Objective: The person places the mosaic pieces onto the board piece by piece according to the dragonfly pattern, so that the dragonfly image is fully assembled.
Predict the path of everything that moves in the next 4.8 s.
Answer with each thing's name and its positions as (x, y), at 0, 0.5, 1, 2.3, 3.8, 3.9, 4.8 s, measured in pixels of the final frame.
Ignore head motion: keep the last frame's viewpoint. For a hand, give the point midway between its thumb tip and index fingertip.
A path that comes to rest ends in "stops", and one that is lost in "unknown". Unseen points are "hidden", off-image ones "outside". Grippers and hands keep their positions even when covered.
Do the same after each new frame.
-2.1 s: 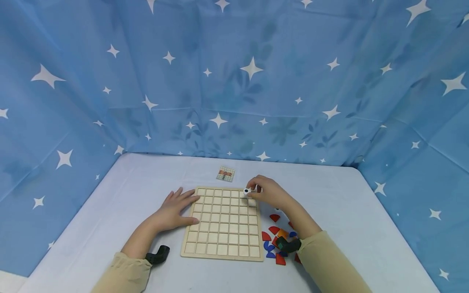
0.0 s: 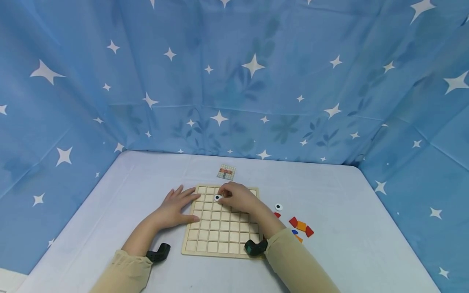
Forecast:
white eye disc: (278, 207) (278, 207) (278, 207) (279, 205) (266, 194) (263, 193) (227, 196)
right hand: (221, 199) (239, 193) (275, 196) (283, 207) (271, 196) (268, 195) (231, 198)

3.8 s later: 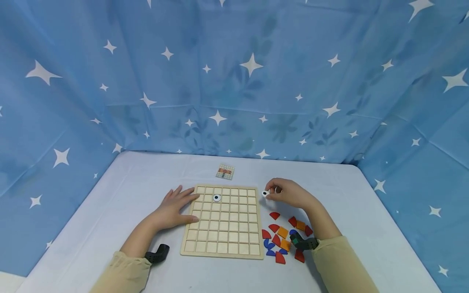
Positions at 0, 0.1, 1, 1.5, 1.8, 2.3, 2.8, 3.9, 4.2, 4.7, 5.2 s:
white eye disc: (265, 194) (262, 193) (226, 196) stops
red quarter-circle piece: (275, 216) (275, 216) (275, 216) (275, 216) (275, 216) (275, 216) (275, 216) (274, 214) (274, 213) (265, 207) (244, 201)
right hand: (270, 196) (267, 195) (230, 198) (229, 200) (229, 200) (242, 195) (275, 201) (278, 215) (278, 215) (270, 210) (249, 203)

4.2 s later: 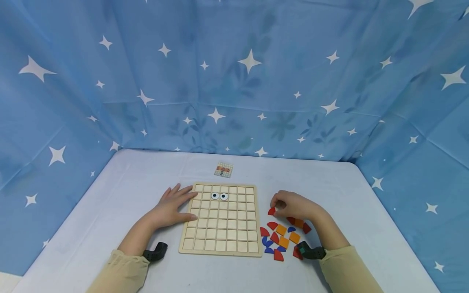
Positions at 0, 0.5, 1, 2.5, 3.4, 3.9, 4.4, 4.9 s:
red quarter-circle piece: (272, 211) (264, 205) (242, 199) (215, 204) stops
red quarter-circle piece: (272, 225) (272, 225) (272, 225) (272, 225) (272, 225) (272, 225) (272, 225) (270, 216)
right hand: (276, 212) (269, 208) (247, 201) (217, 205) (244, 198) (275, 208) (275, 218) (273, 213)

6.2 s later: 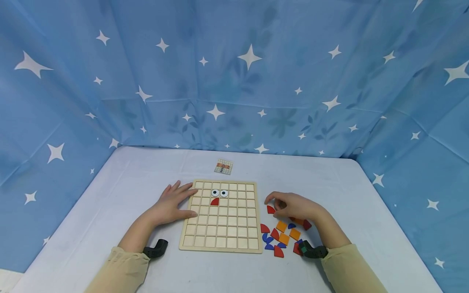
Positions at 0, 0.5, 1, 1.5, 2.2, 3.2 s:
red quarter-circle piece: (270, 210) (270, 210) (271, 208) (271, 205) (249, 195) (222, 200)
right hand: (272, 211) (271, 211) (272, 211) (273, 208) (251, 197) (223, 202)

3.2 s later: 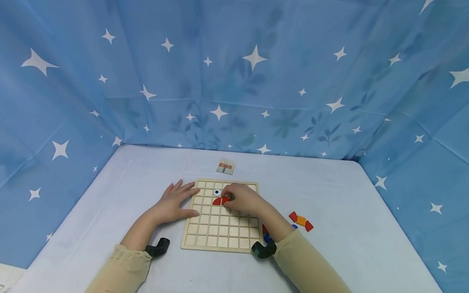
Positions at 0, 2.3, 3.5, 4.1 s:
red quarter-circle piece: (293, 216) (294, 216) (289, 210) (262, 203)
right hand: (225, 202) (298, 216) (292, 213) (267, 205)

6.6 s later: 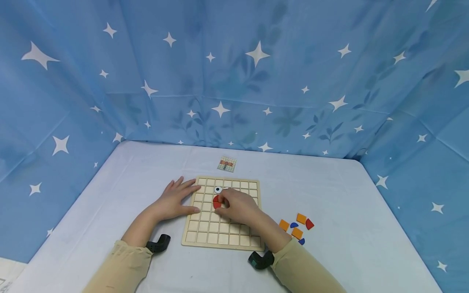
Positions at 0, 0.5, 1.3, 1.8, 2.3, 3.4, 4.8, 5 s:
right hand: (221, 209) (221, 208) (219, 204) (218, 204) (233, 197) (312, 215) stops

